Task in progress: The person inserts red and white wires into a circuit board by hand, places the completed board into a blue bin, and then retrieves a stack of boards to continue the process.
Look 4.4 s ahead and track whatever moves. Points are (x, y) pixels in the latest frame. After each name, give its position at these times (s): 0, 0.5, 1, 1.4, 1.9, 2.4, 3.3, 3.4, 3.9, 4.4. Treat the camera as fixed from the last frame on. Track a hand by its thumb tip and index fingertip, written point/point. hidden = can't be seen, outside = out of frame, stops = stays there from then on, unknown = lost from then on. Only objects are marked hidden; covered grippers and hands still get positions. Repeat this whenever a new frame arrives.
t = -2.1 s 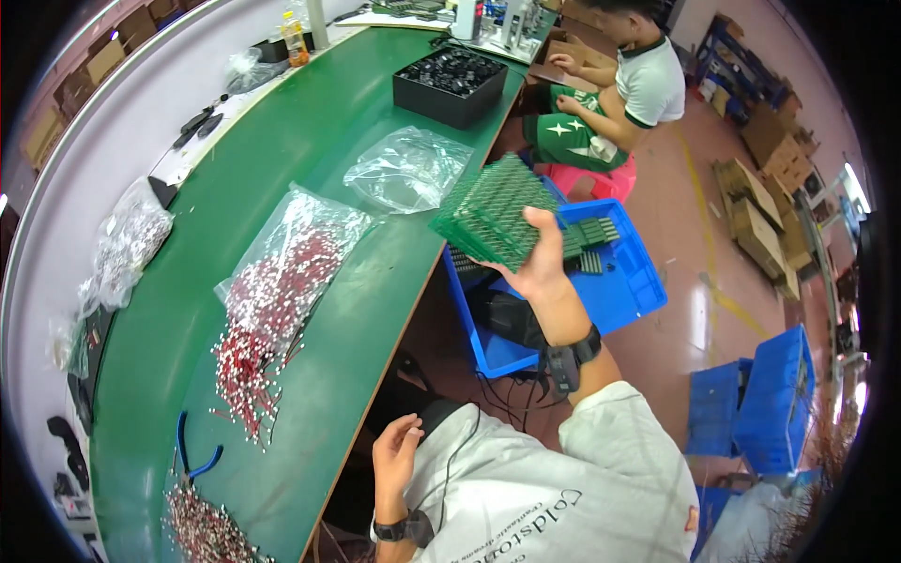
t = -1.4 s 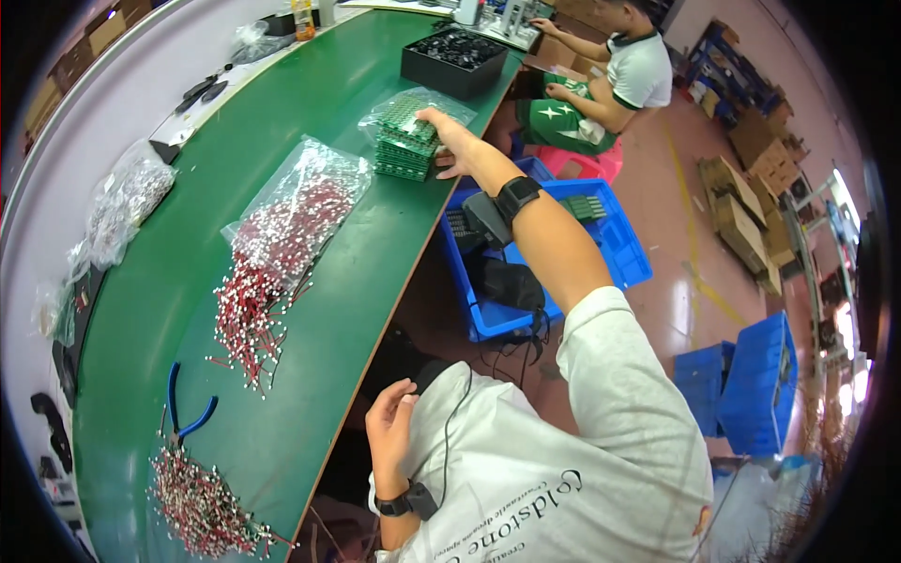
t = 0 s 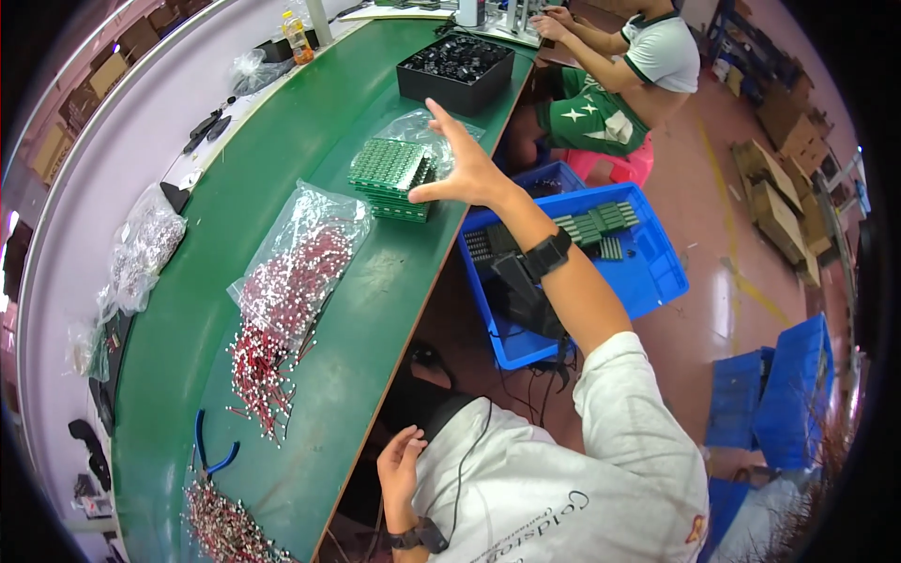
green circuit board with white sockets: (389, 163) (387, 161) (350, 279) (332, 441) (314, 507) (302, 506) (309, 487) (308, 486) (266, 488) (275, 484)
red wire with white connectors: hidden hidden hidden hidden hidden hidden hidden hidden (255, 427) (273, 430)
left hand: (414, 440)/(414, 427) (413, 440)/(414, 427) (441, 498)/(440, 467) (321, 502)/(296, 460) (302, 519)/(287, 467) (297, 511)/(285, 475) (299, 485)/(287, 454) (301, 485)/(290, 452) (267, 486)/(247, 457) (278, 484)/(254, 451)
right hand: (411, 201)/(427, 104) (398, 186)/(400, 125) (390, 239)/(341, 278) (351, 386)/(315, 437) (343, 482)/(348, 492) (289, 429)/(271, 432) (249, 371)/(245, 378) (249, 369)/(245, 373) (254, 418)/(247, 425) (268, 436)/(265, 434)

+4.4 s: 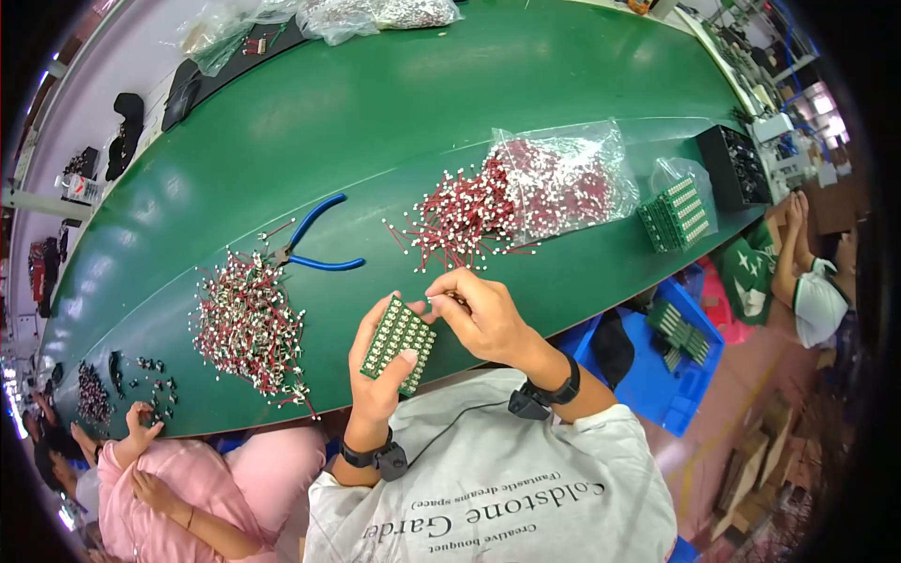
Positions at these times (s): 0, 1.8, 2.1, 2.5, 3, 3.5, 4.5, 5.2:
green circuit board with white sockets: (398, 345) (403, 349) (405, 341) (383, 346) (392, 352) (353, 335) (373, 330) (377, 331)
red wire with white connectors: (448, 297) (438, 309) (437, 298) (403, 311) (418, 310) (373, 284) (397, 282) (403, 286)
red wire with white connectors: hidden hidden hidden hidden hidden hidden (437, 283) (398, 314)
left hand: (410, 351)/(395, 294) (403, 368)/(407, 314) (406, 361)/(411, 307) (388, 364)/(391, 310) (395, 369)/(398, 316) (360, 342)/(347, 290) (383, 341)/(368, 288) (391, 343)/(370, 291)
right hand: (437, 298)/(433, 292) (433, 325)/(432, 322) (431, 318)/(433, 313) (407, 323)/(409, 318) (417, 323)/(418, 316) (461, 281)/(443, 253) (441, 276)/(430, 258) (398, 315)/(395, 307)

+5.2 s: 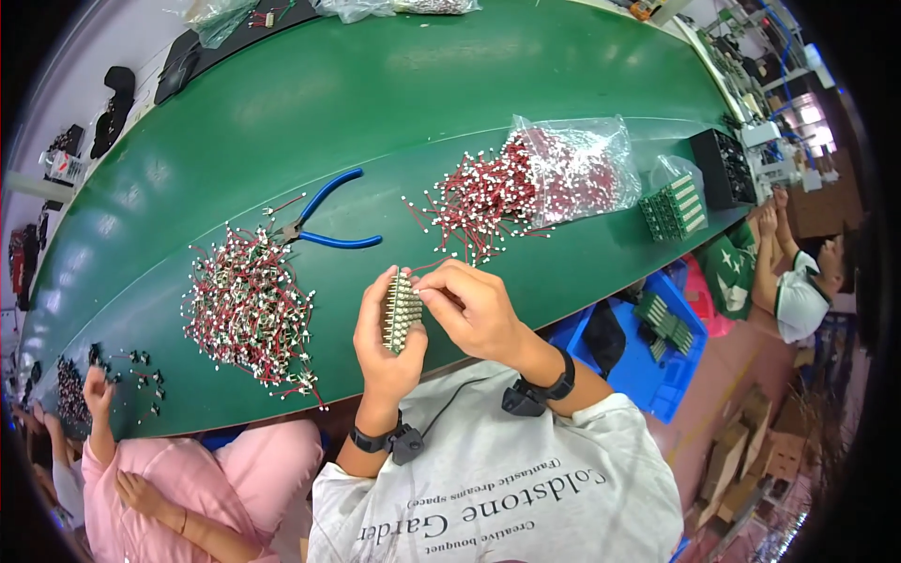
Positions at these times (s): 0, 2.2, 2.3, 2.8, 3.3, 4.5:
green circuit board with white sockets: (401, 311) (406, 323) (409, 321) (370, 304) (392, 300) (398, 313)
red wire with white connectors: (429, 265) hidden hidden (384, 246) (415, 248) (425, 265)
red wire with white connectors: (428, 291) (427, 291) (429, 288) (391, 257) (420, 259) hidden
red wire with white connectors: hidden hidden hidden (455, 278) (432, 275) (419, 288)
left hand: (414, 324)/(395, 268) (417, 338)/(404, 282) (417, 337)/(405, 280) (382, 311)/(357, 261) (403, 317)/(382, 258) (401, 330)/(387, 267)
right hand: (428, 292)/(425, 285) (425, 295)/(427, 289) (426, 290)/(426, 283) (449, 267)/(429, 250) (430, 277)/(428, 270) (420, 290)/(422, 281)

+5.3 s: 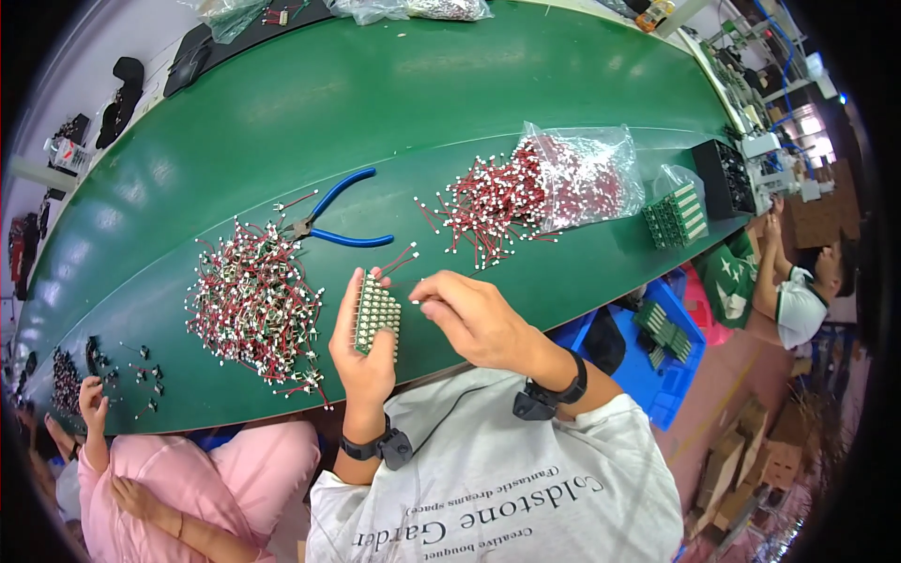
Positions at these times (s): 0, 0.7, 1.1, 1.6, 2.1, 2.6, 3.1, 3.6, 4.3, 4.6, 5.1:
green circuit board with white sockets: (376, 315) (395, 309) (395, 312) (408, 311) (396, 309) (345, 319) (352, 309) (364, 297) (380, 297) (383, 305) (388, 307)
red wire with white connectors: (397, 259) (419, 258) (420, 258) (428, 260) (419, 263) (402, 254) (386, 245) (370, 237) (391, 238) (399, 244) (408, 248)
red wire with white connectors: (400, 265) hidden hidden hidden hidden hidden hidden hidden (396, 244) (403, 251) (413, 257)
red wire with white connectors: (422, 301) (414, 287) (413, 291) (424, 293) hidden hidden hidden hidden (406, 272) hidden hidden
red wire with white connectors: hidden hidden hidden hidden hidden hidden (440, 202) (424, 220) (417, 295) (410, 289) (407, 298)
left hand: (382, 326)/(359, 268) (403, 326)/(381, 268) (405, 323)/(381, 267) (411, 326)/(393, 267) (397, 329)/(378, 273) (365, 329)/(325, 286) (365, 322)/(332, 274) (371, 302)/(342, 248) (390, 306)/(355, 254) (393, 318)/(361, 261) (403, 307)/(370, 261)
right hand: (429, 306)/(424, 299) (413, 294)/(412, 287) (410, 301)/(413, 294) (424, 298)/(425, 296) (417, 284)/(425, 283) (431, 203)/(433, 196) (442, 172)/(444, 176) (426, 219)/(410, 211) (419, 296)/(413, 283) (410, 290)/(413, 282) (410, 302)/(408, 291)

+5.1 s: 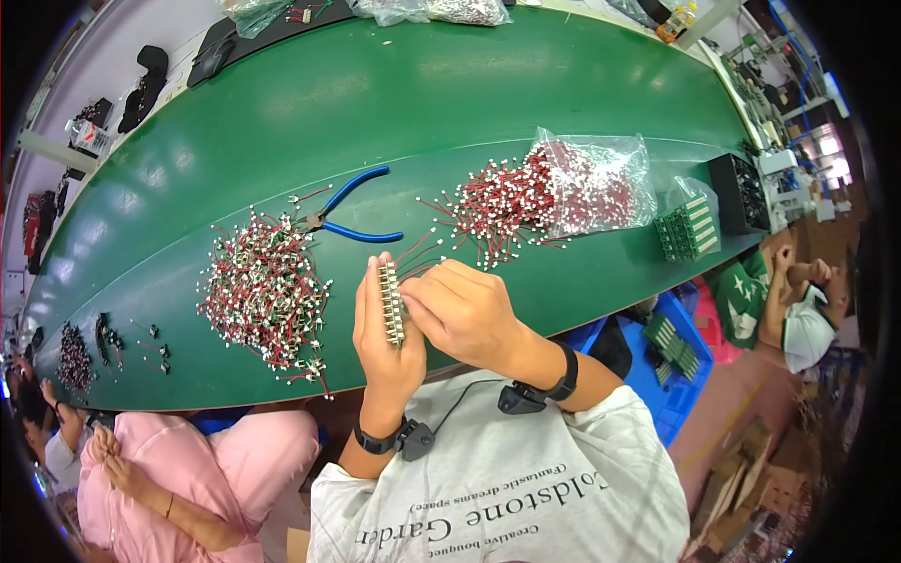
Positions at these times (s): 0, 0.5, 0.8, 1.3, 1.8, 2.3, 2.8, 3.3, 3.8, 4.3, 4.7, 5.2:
green circuit board with white sockets: (391, 303) (402, 309) (351, 306) (348, 308) (372, 294) (385, 296) (390, 298) (395, 303) (402, 306) (348, 299) (357, 293) (374, 290)
red wire with white connectors: (414, 246) (424, 258) (361, 255) (351, 254) (384, 242) (403, 246) (412, 247) (413, 251) (422, 259) (361, 250) (368, 243) (390, 236)
red wire with white connectors: (418, 255) (427, 267) (367, 260) (356, 259) (388, 247) (406, 251) (416, 254) (418, 258) (428, 263) hidden hidden hidden
red wire with white connectors: (420, 267) (387, 270) (370, 272) (361, 269) (394, 256) hidden hidden hidden hidden hidden hidden hidden
red wire with white connectors: hidden hidden (372, 277) (363, 276) (394, 265) hidden hidden hidden hidden hidden hidden hidden
red wire with white connectors: (410, 294) (418, 297) (377, 289) (366, 288) (394, 278) hidden hidden hidden hidden hidden hidden hidden
red wire with white connectors: hidden hidden hidden (422, 190) (418, 295) (405, 285) (408, 302) (411, 303) (416, 306) (376, 286) (385, 280) hidden
red wire with white connectors: hidden hidden hidden hidden hidden hidden hidden hidden hidden (440, 224) (446, 219) (407, 301)
left hand: (407, 303)/(376, 257) (406, 320)/(387, 265) (364, 322)/(335, 271) (353, 318)/(320, 267) (381, 304)/(349, 255) (397, 308)/(367, 257) (407, 302)/(376, 259) (410, 303)/(376, 260) (408, 318)/(384, 263) (352, 312)/(324, 261) (366, 305)/(334, 257) (388, 305)/(355, 251)
right hand: (412, 299)/(411, 288) (416, 304)/(418, 298) (432, 230)/(434, 218) (428, 186)/(429, 182) (412, 280)/(401, 277) (411, 291)/(398, 280) (409, 302)/(407, 296) (414, 305)/(412, 298) (415, 306)/(421, 304) (448, 227)/(447, 220) (445, 223)/(448, 219) (413, 302)/(407, 292)

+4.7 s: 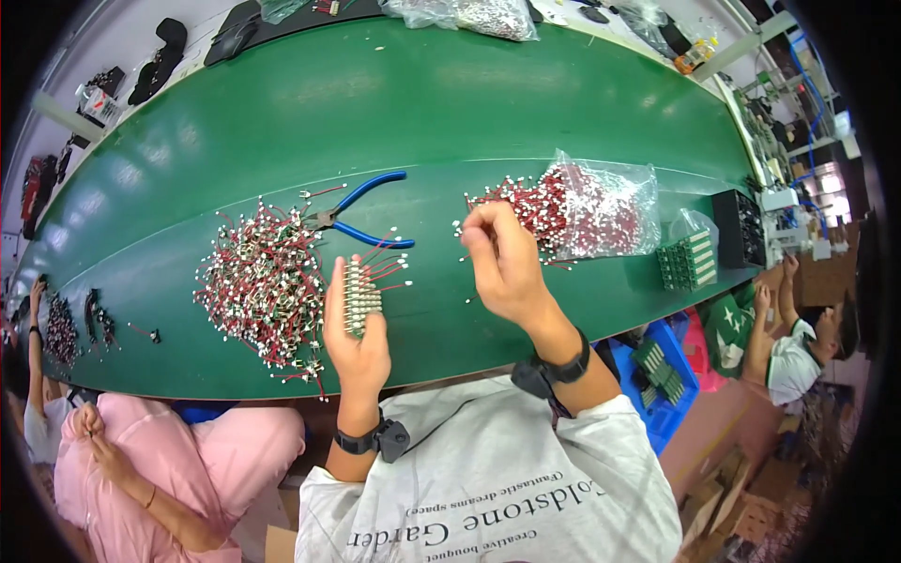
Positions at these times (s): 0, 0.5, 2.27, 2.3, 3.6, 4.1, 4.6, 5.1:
green circuit board with white sockets: (362, 298) (381, 296) (418, 320) (418, 320) (419, 322) (408, 318) (361, 314) (367, 300)
red wire with white connectors: (377, 248) (402, 244) (446, 271) (446, 272) (449, 275) (441, 272) (379, 263) (382, 251)
red wire with white connectors: (462, 232) (417, 312) (435, 324) (435, 324) (432, 331) (423, 326) (389, 306) hidden
left hand: (370, 311)/(341, 259) (393, 313)/(365, 255) (435, 333)/(406, 269) (434, 333)/(406, 269) (429, 331)/(406, 271) (416, 331)/(398, 270) (368, 328)/(340, 271) (371, 315)/(346, 255)
right hand: (461, 237)/(463, 233) (422, 313)/(418, 303) (435, 323)/(436, 318) (436, 323)/(437, 318) (428, 327)/(433, 328) (425, 319)/(432, 313) (463, 207)/(467, 205) (481, 252)/(489, 215)

